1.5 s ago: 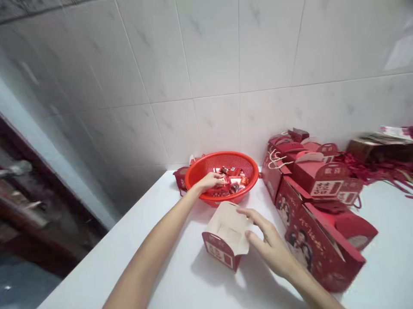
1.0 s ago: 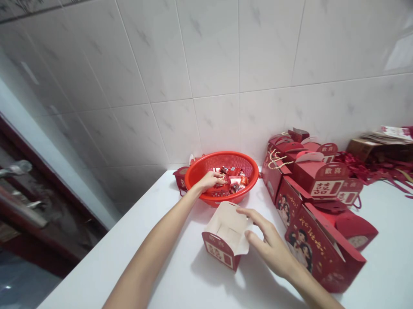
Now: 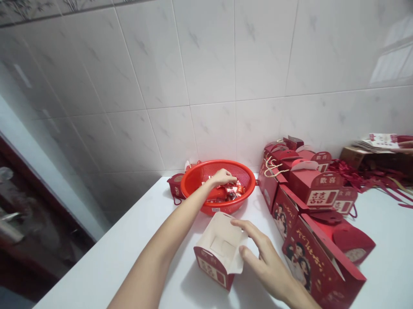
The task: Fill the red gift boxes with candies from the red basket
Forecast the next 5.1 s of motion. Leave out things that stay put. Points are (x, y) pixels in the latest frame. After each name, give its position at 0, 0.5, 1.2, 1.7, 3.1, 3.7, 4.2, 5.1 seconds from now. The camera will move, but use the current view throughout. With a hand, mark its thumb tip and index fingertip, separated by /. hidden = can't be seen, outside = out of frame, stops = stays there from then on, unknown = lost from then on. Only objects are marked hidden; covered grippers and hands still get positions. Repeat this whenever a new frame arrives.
red gift box with rectangular label: (219, 251) (219, 251) (219, 250) (220, 252) (212, 270) stops
left hand: (238, 183)/(230, 183) (221, 195)/(223, 189) (232, 197)/(238, 195) (233, 184)/(232, 183) (227, 236)/(233, 227) (223, 229)/(225, 226) (222, 223)/(223, 232) (226, 228)/(226, 237)
right hand: (242, 246)/(230, 225) (242, 248)/(230, 225) (242, 248)/(229, 224) (242, 248)/(230, 223) (231, 232)/(228, 233) (224, 236)/(218, 233) (225, 238)/(220, 241) (225, 238)/(219, 241)

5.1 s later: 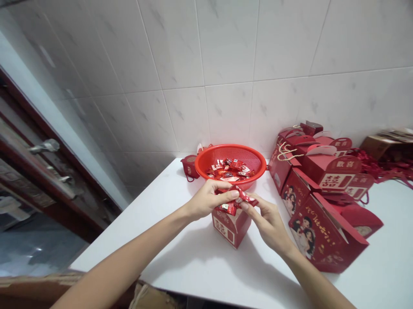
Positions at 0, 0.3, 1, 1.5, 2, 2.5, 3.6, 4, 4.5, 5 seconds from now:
red gift box with rectangular label: (231, 224) (231, 224) (231, 224) (231, 224) (242, 220) (244, 219) (244, 217) stops
handful of red wrapped candies with polka-dot packet: (236, 200) (236, 199) (240, 188) (237, 198) (235, 208) (236, 209) (240, 206) (240, 206) hidden hidden
left hand: (244, 193)/(242, 202) (243, 191)/(243, 200) (233, 197)/(236, 178) (234, 183)/(238, 186) (236, 205)/(239, 196) (234, 200)/(241, 197) (228, 207)/(237, 193) (231, 206)/(237, 186) (235, 207)/(234, 208) (232, 220)/(233, 217)
right hand: (241, 203)/(235, 206) (242, 201)/(234, 201) (250, 195)/(243, 199) (246, 201)/(246, 213) (243, 201)/(246, 211) (250, 204)/(249, 199) (250, 204)/(248, 195) (250, 199)/(251, 191) (249, 201)/(250, 187) (248, 203)/(249, 181)

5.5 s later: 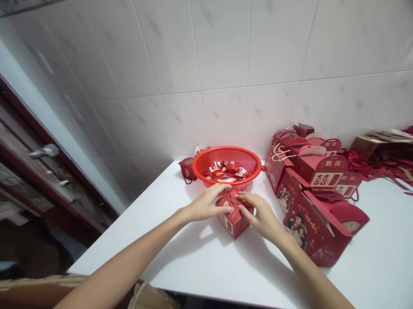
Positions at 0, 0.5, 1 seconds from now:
left hand: (233, 210)/(235, 190) (235, 218)/(232, 203) (234, 215)/(225, 208)
right hand: (241, 206)/(233, 198) (240, 207)/(231, 201) (222, 227)/(231, 203)

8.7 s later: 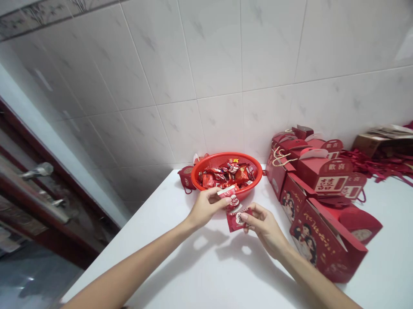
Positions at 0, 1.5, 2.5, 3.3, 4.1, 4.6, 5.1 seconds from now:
handful of red and white wrapped candies: (235, 215) (248, 218) (250, 216) (249, 212) (248, 209) (251, 209) (253, 211)
left hand: (235, 202)/(231, 200) (234, 188)/(239, 187) (231, 191)/(238, 191) (223, 173)/(222, 176) (235, 189)/(238, 192) (216, 176)/(224, 174) (225, 172)/(228, 172)
right hand: (241, 214)/(245, 216) (246, 203)/(245, 209) (248, 211)/(246, 205) (249, 206)/(245, 203) (250, 207)/(246, 202) (253, 204)/(249, 200) (253, 203)/(250, 201)

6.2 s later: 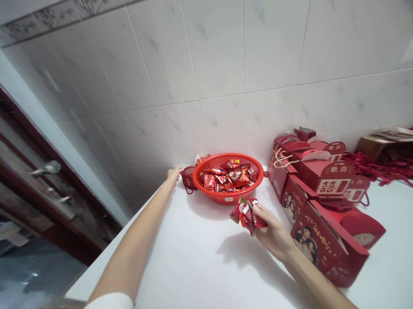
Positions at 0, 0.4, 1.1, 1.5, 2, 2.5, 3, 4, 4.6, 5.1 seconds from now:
red gift box with round emblem and cord handles: (188, 178) (198, 197) (224, 248) (233, 243) (231, 238) (230, 237) (231, 236) (231, 236) (232, 227) (232, 227)
handful of red and white wrapped candies: (247, 215) (247, 215) (260, 207) (241, 218) (239, 218) (231, 226) (231, 231) hidden hidden hidden
right hand: (253, 207)/(248, 206) (251, 210)/(246, 208) (270, 200)/(264, 194) (247, 209)/(239, 205) (232, 213)/(236, 218) (228, 215)/(225, 220) (241, 212)/(238, 207) (235, 221)/(233, 215) (242, 209)/(239, 203) (244, 203)/(244, 216)

